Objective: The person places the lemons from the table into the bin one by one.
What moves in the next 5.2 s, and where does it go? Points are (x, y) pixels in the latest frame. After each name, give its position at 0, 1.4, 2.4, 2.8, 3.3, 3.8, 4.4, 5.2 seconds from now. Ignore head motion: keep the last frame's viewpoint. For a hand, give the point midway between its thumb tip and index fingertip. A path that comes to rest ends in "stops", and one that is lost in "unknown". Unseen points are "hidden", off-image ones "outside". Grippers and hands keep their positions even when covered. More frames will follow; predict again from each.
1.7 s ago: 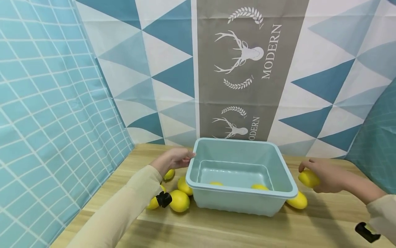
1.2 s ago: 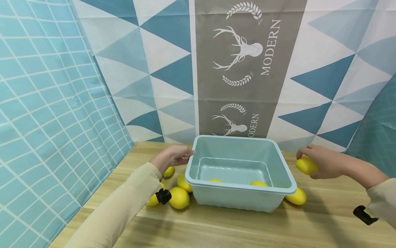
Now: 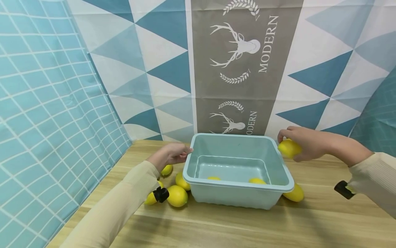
yellow lemon: (290, 148) (265, 138) (247, 141) (244, 145) (245, 151) (238, 170) stops
right hand: (285, 153) (259, 142) (241, 144) (240, 147) (241, 155) (243, 156) (260, 152) (283, 150)

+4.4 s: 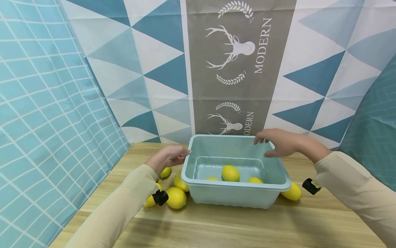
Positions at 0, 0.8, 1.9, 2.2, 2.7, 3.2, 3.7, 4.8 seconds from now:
yellow lemon: (291, 192) (291, 192) (291, 192) (291, 192) hidden hidden hidden (303, 187)
right hand: (257, 152) (279, 149) (284, 177) (282, 183) (278, 189) (278, 190) (277, 190) (294, 188)

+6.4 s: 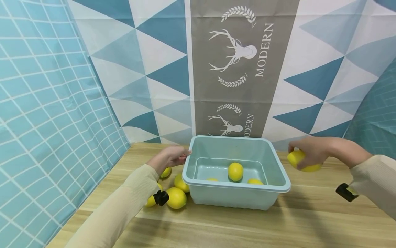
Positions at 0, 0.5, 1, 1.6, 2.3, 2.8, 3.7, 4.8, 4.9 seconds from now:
yellow lemon: (303, 161) (296, 156) (287, 152) (274, 150) (258, 145) (247, 143) (257, 160) (253, 171) (253, 171)
right hand: (293, 164) (286, 160) (276, 155) (263, 153) (250, 147) (241, 145) (250, 164) (259, 158) (260, 155)

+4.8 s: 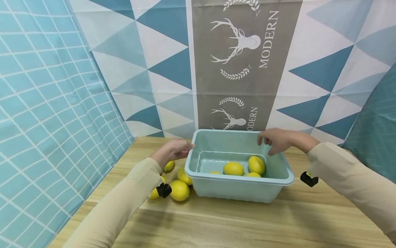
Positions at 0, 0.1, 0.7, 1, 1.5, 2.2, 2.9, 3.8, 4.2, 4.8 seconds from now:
left hand: (191, 149) (191, 149) (191, 149) (190, 148) (188, 151) (180, 170) (180, 185) (179, 193) (179, 194) (183, 197)
right hand: (262, 152) (263, 149) (275, 145) (277, 147) (277, 151) stops

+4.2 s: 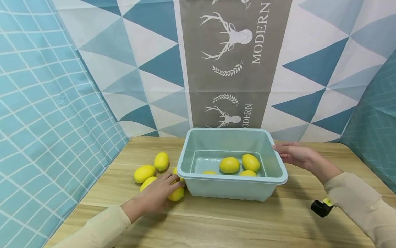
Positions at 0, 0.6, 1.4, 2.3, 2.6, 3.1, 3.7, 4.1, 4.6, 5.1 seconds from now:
yellow lemon: (174, 192) (175, 195) (175, 196) (172, 194) (168, 193) (165, 182) (166, 173) (164, 167) (166, 163) (167, 160)
left hand: (173, 195) (176, 198) (176, 198) (172, 196) (169, 195) (164, 185) (166, 176) (164, 170) (165, 166) (166, 163)

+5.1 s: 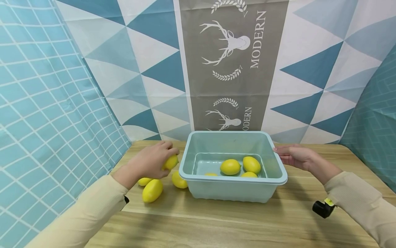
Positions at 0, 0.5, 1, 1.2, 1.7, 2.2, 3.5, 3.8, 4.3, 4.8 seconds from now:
yellow lemon: (170, 161) (172, 157) (176, 153) (179, 151) (186, 145) (195, 140) (216, 136) (221, 136) (224, 141) (225, 148)
left hand: (168, 165) (169, 160) (174, 156) (176, 155) (184, 148) (193, 143) (216, 139) (220, 139) (223, 144) (223, 152)

